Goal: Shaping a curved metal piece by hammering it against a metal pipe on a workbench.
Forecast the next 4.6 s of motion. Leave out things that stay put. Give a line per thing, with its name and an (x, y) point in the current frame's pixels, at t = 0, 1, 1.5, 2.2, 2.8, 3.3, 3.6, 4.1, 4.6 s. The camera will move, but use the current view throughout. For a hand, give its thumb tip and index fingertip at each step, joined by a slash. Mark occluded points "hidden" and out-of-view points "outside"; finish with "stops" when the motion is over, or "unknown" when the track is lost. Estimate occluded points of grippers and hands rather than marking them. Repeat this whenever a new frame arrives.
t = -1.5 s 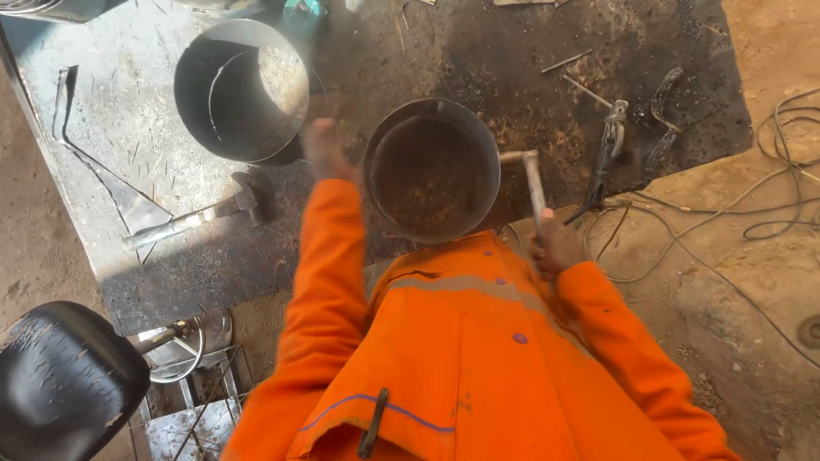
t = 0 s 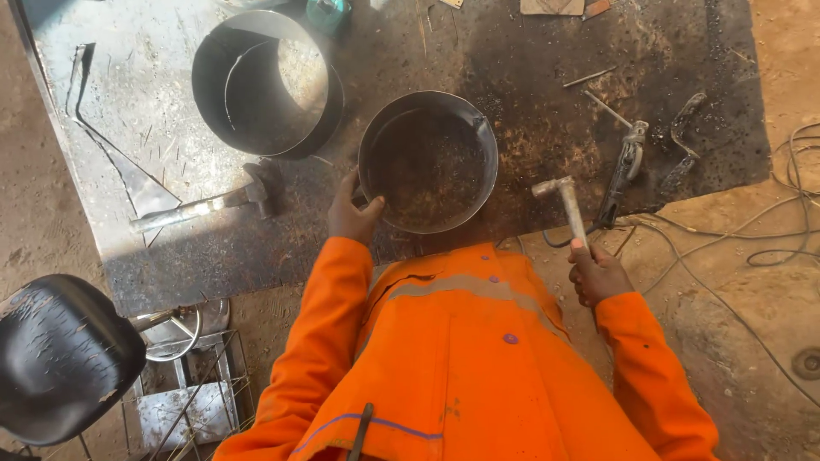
short sheet-metal ring: (428, 161) (431, 156) (431, 156) (441, 155) (443, 170) (443, 170) (454, 170) (454, 170) (461, 183)
pipe-handled metal hammer: (574, 218) (609, 211) (572, 205) (544, 209) (667, 213) (633, 219) (543, 213) (565, 228) (552, 209)
left hand: (382, 195)/(360, 168) (286, 152)/(310, 144) (341, 151)/(346, 127) (382, 154)/(372, 136) (319, 153)/(325, 137) (305, 143)/(316, 131) (371, 127)/(374, 112) (395, 198)/(380, 182) (381, 136)/(371, 126)
right hand: (576, 244)/(572, 263) (618, 221)/(589, 237) (579, 223)/(560, 247) (548, 221)/(526, 245) (657, 226)/(628, 233) (640, 231)/(610, 247) (550, 224)/(551, 248) (567, 237)/(548, 258) (563, 223)/(551, 244)

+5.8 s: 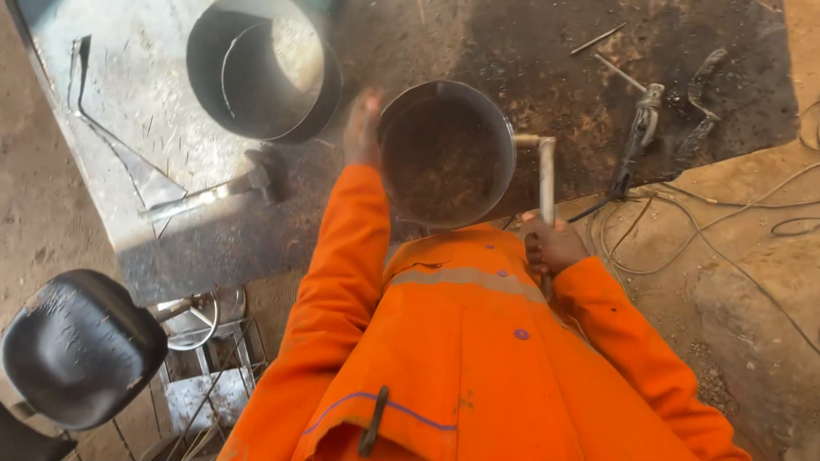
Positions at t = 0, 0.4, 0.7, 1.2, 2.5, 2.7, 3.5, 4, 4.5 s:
short sheet-metal ring: (445, 154) (437, 148) (454, 153) (466, 131) (466, 131) (464, 123) (448, 151) (447, 146) (442, 155)
pipe-handled metal hammer: (547, 187) (566, 206) (582, 209) (562, 152) (582, 174) (586, 192) (608, 207) (550, 185) (617, 189)
left hand: (354, 100)/(352, 96) (376, 131)/(357, 125) (394, 182)/(383, 195) (371, 116)/(355, 110) (358, 144)/(349, 147) (431, 187)/(412, 165) (415, 91)/(414, 103) (358, 87)/(373, 85) (380, 138)/(366, 146)
right hand: (541, 214)/(542, 230) (548, 226)/(557, 243) (569, 231)/(577, 249) (555, 179)/(551, 202) (568, 190)/(567, 209) (569, 208)/(567, 223) (608, 227)/(588, 244) (557, 199)/(535, 223) (629, 205)/(595, 223)

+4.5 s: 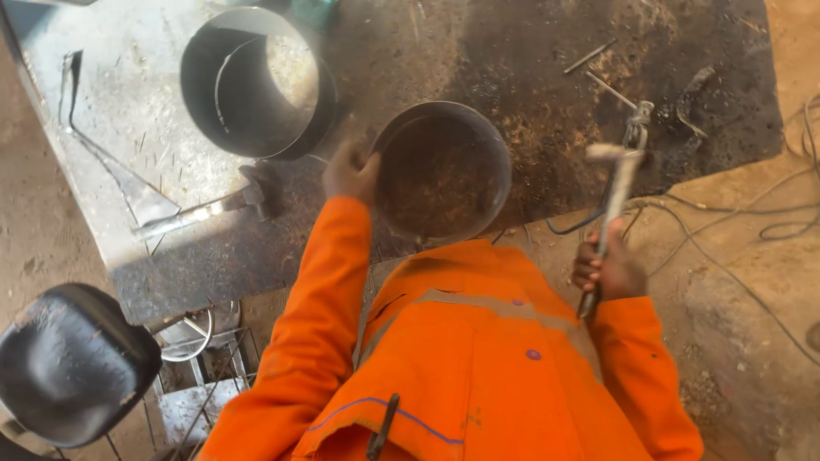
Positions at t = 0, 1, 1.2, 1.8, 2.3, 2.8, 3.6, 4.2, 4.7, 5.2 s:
short sheet-metal ring: (442, 173) (450, 160) (450, 160) (450, 160) (461, 145) (470, 127) (470, 127) (452, 136) stops
pipe-handled metal hammer: (615, 209) (633, 222) (571, 209) (571, 214) (550, 214) (647, 226) (586, 244) (654, 230) (541, 206) (560, 234)
left hand: (380, 155)/(366, 162) (327, 121)/(333, 105) (357, 107)/(351, 74) (357, 108)/(358, 92) (391, 104)/(389, 103) (345, 131)/(350, 134) (335, 153)/(341, 163) (396, 166)/(386, 177) (371, 117)/(346, 106) (393, 162)/(384, 164)
right hand: (627, 225)/(593, 242) (625, 232)/(597, 241) (578, 214)/(557, 239) (582, 219)/(559, 240) (557, 226)/(536, 246) (653, 236)/(623, 255) (577, 256)/(564, 276) (641, 242)/(624, 259) (538, 221)/(523, 242) (556, 243)/(543, 262)

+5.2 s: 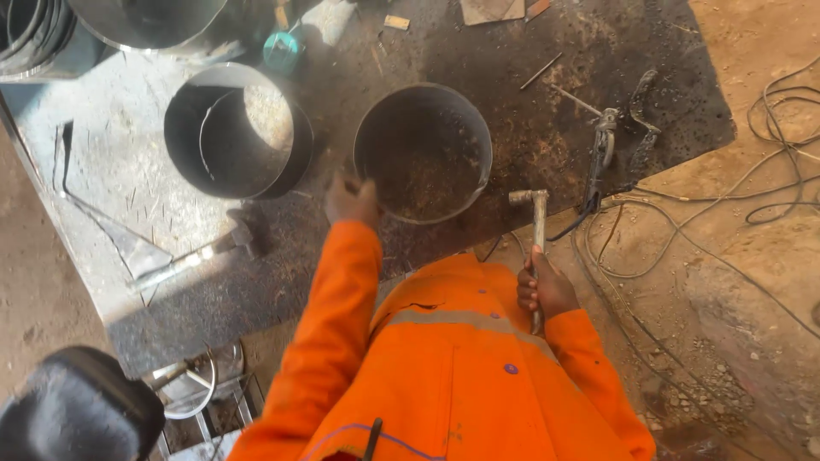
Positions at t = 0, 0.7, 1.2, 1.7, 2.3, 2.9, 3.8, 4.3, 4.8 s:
short sheet-metal ring: (423, 154) (441, 171) (432, 189) (436, 187) (448, 182) (423, 163) (364, 119) (438, 159) (455, 162)
pipe-handled metal hammer: (538, 237) (564, 249) (584, 259) (518, 245) (523, 281) (632, 296) (611, 209) (601, 115) (729, 198)
left hand: (372, 188)/(363, 191) (361, 101)/(360, 100) (374, 210)/(365, 190) (397, 163)/(364, 149) (409, 234)/(407, 209) (400, 203)/(384, 220) (407, 180)/(401, 178) (391, 152)/(393, 184) (391, 163)/(392, 201)
right hand: (536, 246)/(526, 266) (585, 256)/(560, 275) (593, 260)/(574, 273) (507, 249)/(506, 284) (514, 286)/(513, 303) (633, 298)/(609, 307) (609, 245)/(594, 261) (576, 213)/(557, 227) (642, 264)/(609, 247)

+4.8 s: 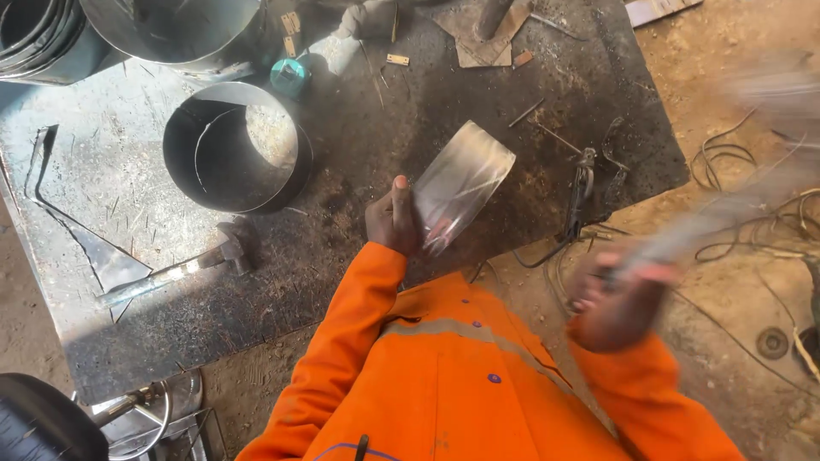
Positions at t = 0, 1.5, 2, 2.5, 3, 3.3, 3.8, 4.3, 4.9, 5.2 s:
short sheet-metal ring: (459, 186) (501, 181) (425, 204) (444, 199) (426, 198) (419, 192) (425, 192) (441, 198) stops
pipe-handled metal hammer: (711, 220) (569, 234) (546, 272) (546, 258) (552, 245) (592, 215) (529, 216) (741, 194) (565, 251) (601, 238)
left hand: (399, 183)/(396, 221) (458, 178)/(458, 201) (366, 233)/(366, 243) (388, 238)/(398, 259) (409, 254)/(420, 275) (326, 234)/(344, 248) (368, 201)/(348, 193) (337, 216)/(324, 216) (319, 195)/(308, 179) (311, 169)/(310, 147)
right hand: (641, 276)/(606, 264) (577, 264)/(553, 285) (549, 299)/(545, 314) (544, 287)/(553, 297) (555, 277)/(558, 291) (603, 240)/(584, 260) (536, 225)/(529, 249) (733, 203)/(704, 216) (569, 264)/(556, 278) (588, 250)/(578, 263)

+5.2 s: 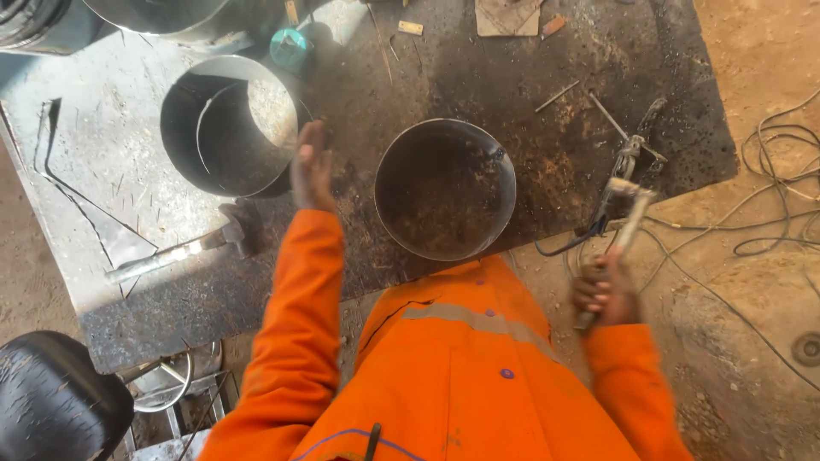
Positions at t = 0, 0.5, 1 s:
pipe-handled metal hammer: (625, 238) (615, 232) (571, 249)
left hand: (310, 150)/(310, 125) (297, 162)/(309, 148) (333, 165)/(331, 152)
right hand: (609, 250)/(596, 264) (594, 247)/(583, 261) (557, 270)/(562, 288)

